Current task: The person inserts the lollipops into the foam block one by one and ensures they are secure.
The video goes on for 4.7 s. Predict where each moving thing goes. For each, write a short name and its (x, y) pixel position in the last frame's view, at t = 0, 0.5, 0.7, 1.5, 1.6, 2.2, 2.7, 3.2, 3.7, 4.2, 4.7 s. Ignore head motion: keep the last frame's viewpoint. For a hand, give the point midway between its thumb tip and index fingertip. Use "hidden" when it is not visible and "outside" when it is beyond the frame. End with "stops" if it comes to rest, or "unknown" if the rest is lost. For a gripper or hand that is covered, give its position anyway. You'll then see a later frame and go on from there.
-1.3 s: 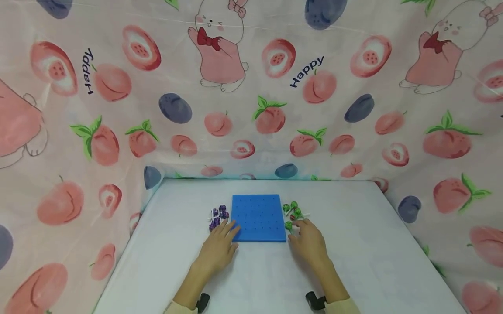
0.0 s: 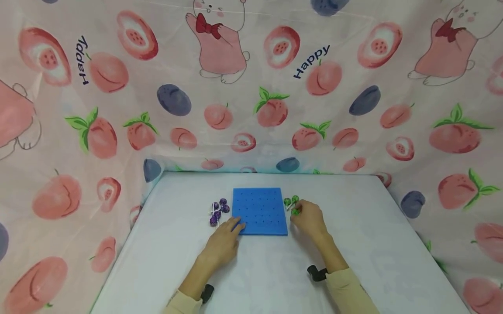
green lollipop: (296, 211) (292, 203) (291, 201) (286, 195) (285, 194) (282, 191) (280, 189) (279, 189) stops
right hand: (294, 213) (291, 203) (289, 199) (286, 194) (285, 193) (281, 190) (279, 189) (278, 190) (277, 191) stops

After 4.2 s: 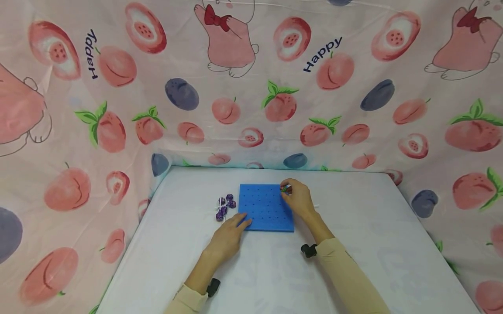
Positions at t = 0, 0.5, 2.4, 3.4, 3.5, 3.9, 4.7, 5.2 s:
right hand: (282, 189) (281, 189) (292, 193) (293, 196) (293, 196) (293, 196) (293, 195) (292, 192)

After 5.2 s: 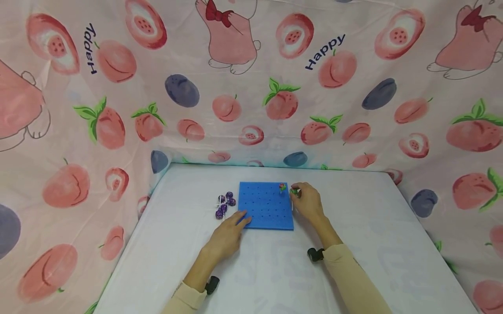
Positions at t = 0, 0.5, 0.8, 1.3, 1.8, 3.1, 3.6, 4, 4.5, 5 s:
green lollipop: (295, 191) (293, 190) (292, 188) (291, 187) (288, 187) (284, 191) stops
right hand: (293, 190) (291, 189) (291, 188) (290, 187) (288, 188) (284, 191) (284, 194) stops

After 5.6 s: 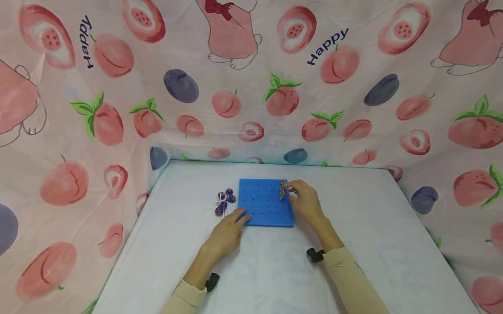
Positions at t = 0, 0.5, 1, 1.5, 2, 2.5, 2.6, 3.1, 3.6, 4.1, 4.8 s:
green lollipop: hidden (299, 193) (301, 191) (300, 191) (301, 190) (301, 188) (301, 188) (300, 186) (299, 183) (297, 182) (294, 180)
right hand: (289, 191) (293, 191) (299, 189) (300, 190) (300, 190) (299, 186) (299, 186) (298, 184) (297, 182) (295, 180) (292, 178)

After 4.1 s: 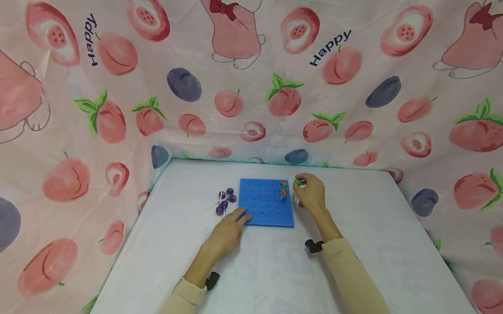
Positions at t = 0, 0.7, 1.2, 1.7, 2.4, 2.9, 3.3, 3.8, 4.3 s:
green lollipop: (298, 182) (295, 180) (290, 179) (286, 179) (282, 179) (280, 180) stops
right hand: (296, 180) (293, 178) (288, 177) (284, 177) (281, 176) (278, 178) stops

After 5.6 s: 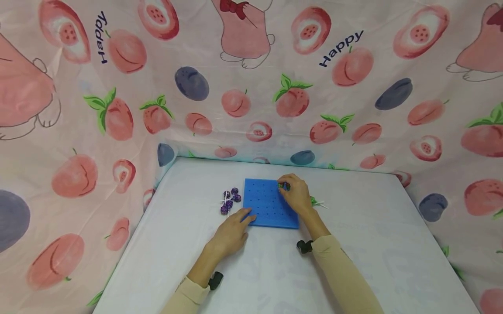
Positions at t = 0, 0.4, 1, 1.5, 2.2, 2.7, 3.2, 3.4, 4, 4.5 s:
right hand: (279, 185) (279, 185) (283, 182) (292, 183) (301, 190) (306, 201) (308, 205) stops

